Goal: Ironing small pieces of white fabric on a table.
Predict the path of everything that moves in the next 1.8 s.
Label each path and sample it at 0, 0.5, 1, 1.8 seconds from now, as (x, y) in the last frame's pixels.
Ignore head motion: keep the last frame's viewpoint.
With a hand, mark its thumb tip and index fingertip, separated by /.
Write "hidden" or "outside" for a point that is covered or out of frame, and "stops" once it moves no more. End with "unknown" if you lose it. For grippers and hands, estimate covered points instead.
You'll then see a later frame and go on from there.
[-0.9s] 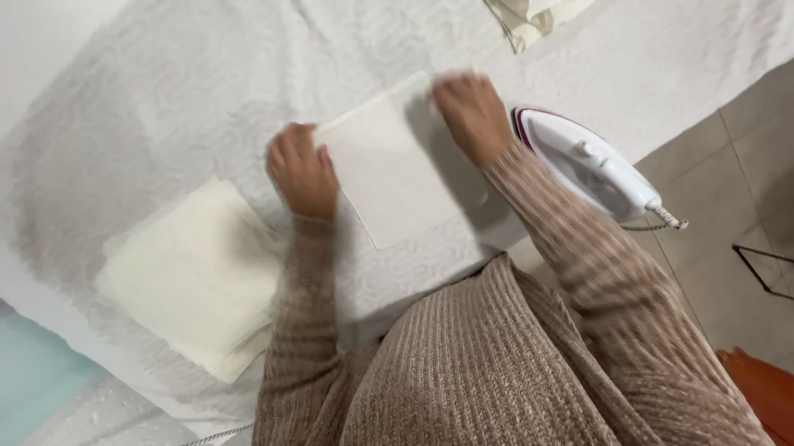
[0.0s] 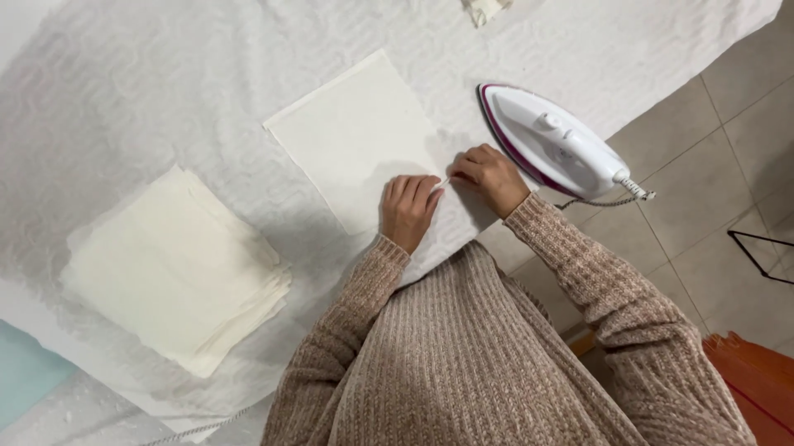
white and magenta iron: (552, 140) (552, 140) (536, 135) (513, 172)
left hand: (440, 187)/(435, 179) (434, 185)/(439, 185) (438, 187)/(442, 184) (399, 215)/(393, 207)
right hand: (452, 182)/(456, 174) (450, 182)/(457, 173) (540, 142)/(564, 112) (505, 207)/(519, 177)

